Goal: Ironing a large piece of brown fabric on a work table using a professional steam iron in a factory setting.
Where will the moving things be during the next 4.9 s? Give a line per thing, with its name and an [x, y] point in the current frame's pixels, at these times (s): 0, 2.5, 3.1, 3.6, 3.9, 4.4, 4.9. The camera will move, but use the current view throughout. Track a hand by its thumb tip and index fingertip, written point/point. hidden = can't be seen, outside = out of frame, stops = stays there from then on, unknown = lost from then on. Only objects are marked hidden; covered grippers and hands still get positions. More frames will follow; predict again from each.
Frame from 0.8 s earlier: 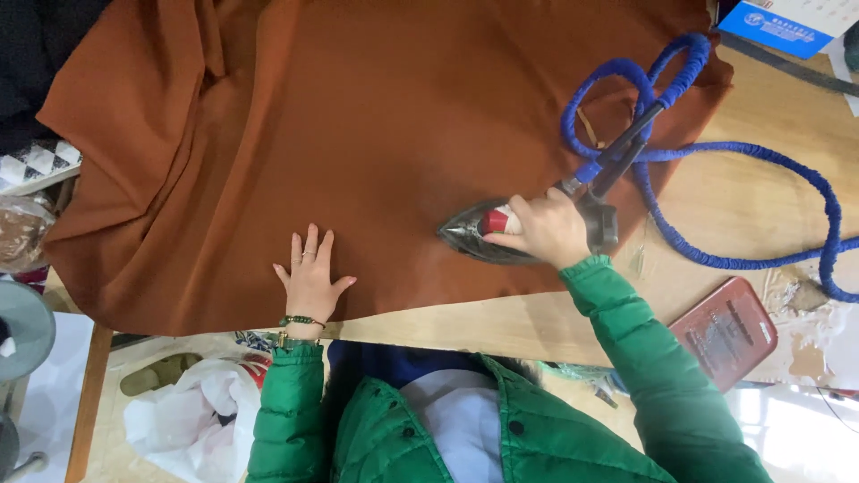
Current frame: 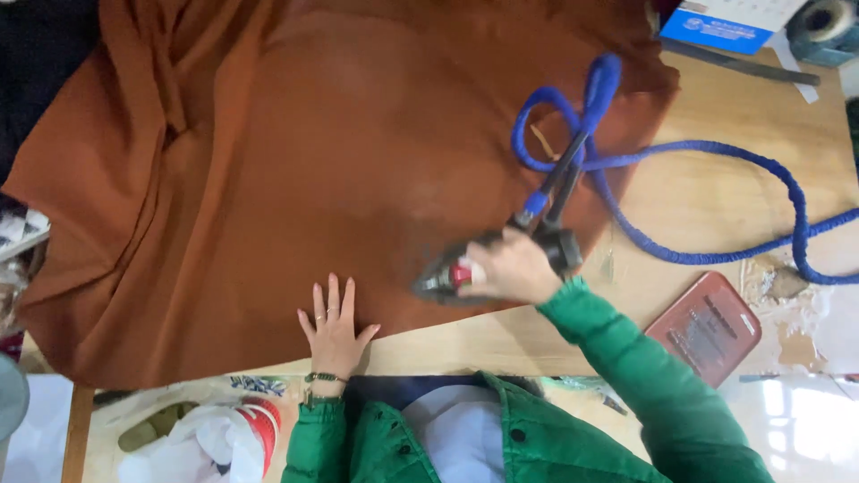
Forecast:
large brown fabric: [329, 181] [366, 250] [379, 218] [380, 211] [367, 212] stops
steam iron with blue hose: [490, 272] hidden [715, 282] [715, 282] [715, 282] [716, 309] [500, 226]
left hand: [378, 328]/[351, 281] outside [309, 168]/[291, 140] [311, 147]/[287, 119] [384, 218]/[365, 182] [440, 286]/[428, 245] [441, 292]/[426, 253]
right hand: [456, 297]/[473, 254] [635, 309]/[639, 293] [584, 158]/[606, 144] [611, 148]/[640, 131] [675, 239]/[714, 220] [719, 304]/[736, 302] [530, 233]/[538, 188]

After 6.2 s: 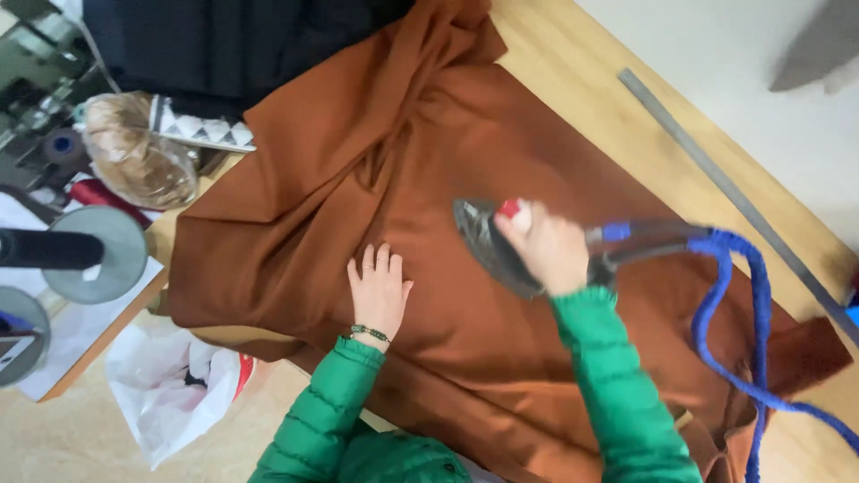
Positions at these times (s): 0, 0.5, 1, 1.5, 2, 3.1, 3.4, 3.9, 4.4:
steam iron with blue hose: [521, 250] [462, 244] [443, 279] [462, 226] [505, 162] [527, 311] [555, 295] [571, 152] [564, 200]
left hand: [410, 284]/[397, 260] [404, 289]/[387, 267] [387, 272]/[373, 248] [368, 275]/[355, 249] [444, 260]/[431, 237] [437, 258]/[432, 242] [443, 259]/[434, 241] stops
right hand: [495, 219]/[533, 224] [440, 211]/[479, 211] [427, 247]/[467, 241] [444, 187]/[486, 189] [492, 113]/[528, 124] [491, 284]/[529, 284] [512, 269]/[550, 270] [537, 122]/[570, 126] [537, 160]/[570, 164]

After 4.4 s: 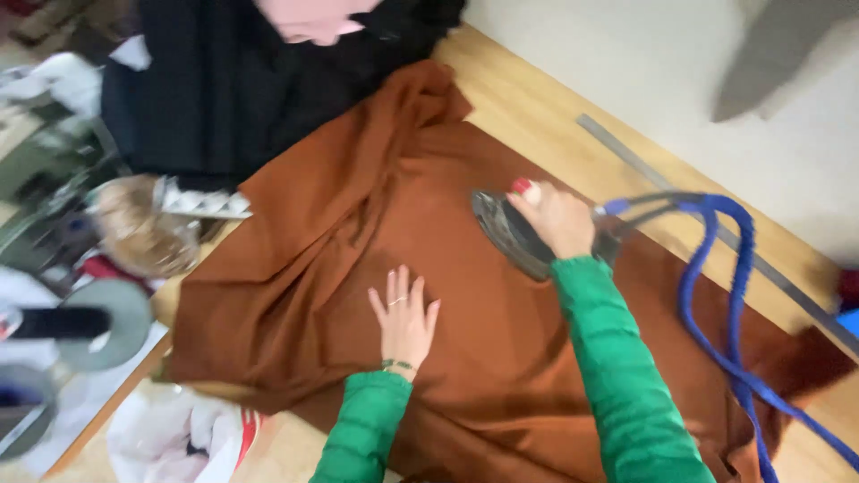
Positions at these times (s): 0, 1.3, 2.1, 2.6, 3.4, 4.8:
steam iron with blue hose: [532, 233] [513, 312] [589, 227] [622, 332] [619, 270] [537, 318]
left hand: [438, 300]/[420, 279] [455, 385]/[435, 329] [475, 419]/[474, 363] outside/[522, 464] [520, 473]/[516, 461] [485, 462]/[466, 441]
right hand: [509, 200]/[541, 200] [485, 284]/[523, 273] [571, 196]/[600, 196] [603, 309]/[627, 300] [605, 234]/[634, 239] [512, 293]/[545, 287]

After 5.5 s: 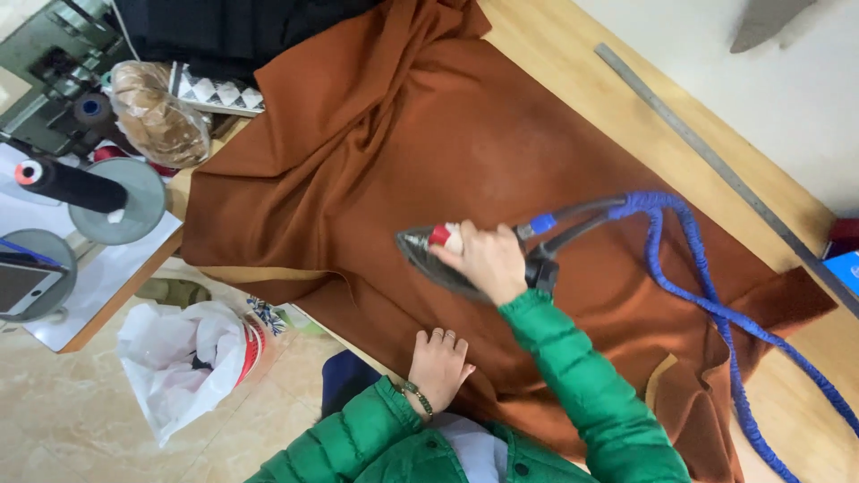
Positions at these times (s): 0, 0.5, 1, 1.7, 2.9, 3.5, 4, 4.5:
steam iron with blue hose: [464, 262] [456, 235] [434, 246] [493, 162] [567, 226] [545, 266] [547, 262] [612, 189]
left hand: [474, 366]/[457, 349] [471, 357]/[455, 340] [484, 350]/[469, 330] [479, 324]/[475, 304] [468, 296]/[461, 265] [296, 242]/[290, 216] [451, 317]/[447, 269] [446, 314]/[448, 264]
right hand: [431, 247]/[468, 237] [423, 213]/[461, 209] [398, 230]/[440, 229] [474, 119]/[508, 130] [550, 197]/[581, 198] [523, 241]/[558, 235] [522, 247]/[558, 239] [598, 155]/[627, 162]

